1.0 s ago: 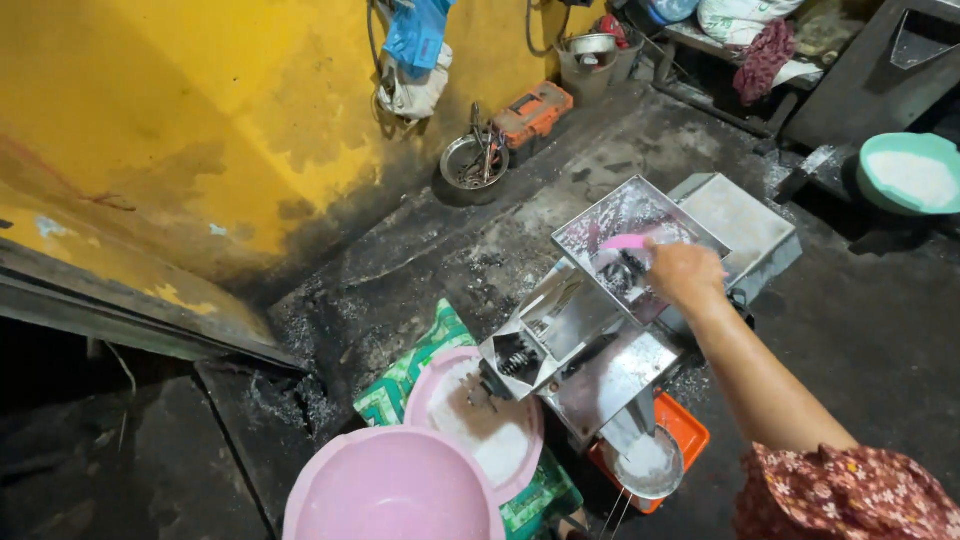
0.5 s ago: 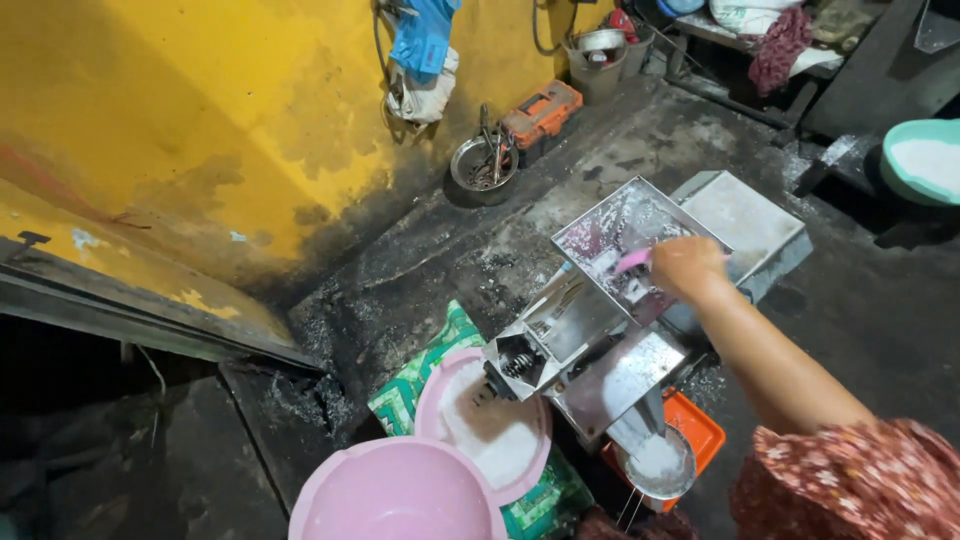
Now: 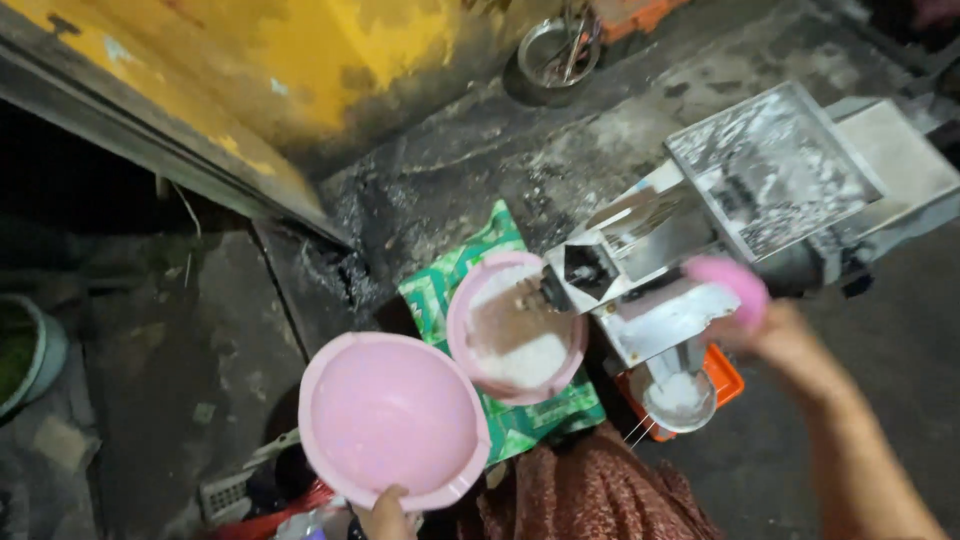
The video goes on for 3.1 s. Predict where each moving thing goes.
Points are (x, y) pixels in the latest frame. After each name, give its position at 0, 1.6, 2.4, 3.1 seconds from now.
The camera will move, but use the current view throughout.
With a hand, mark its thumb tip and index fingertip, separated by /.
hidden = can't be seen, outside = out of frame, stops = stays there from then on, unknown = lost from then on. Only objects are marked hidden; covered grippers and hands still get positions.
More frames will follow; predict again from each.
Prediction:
small pink plastic scoop: (729, 285) hidden outside outside
empty pink plastic basin: (393, 420) (525, 365) (525, 365) hidden
pink basin of white grated coconut: (516, 327) hidden outside outside
left hand: (405, 488)/(371, 478) (485, 426)/(447, 398) (842, 376)/(817, 342) outside

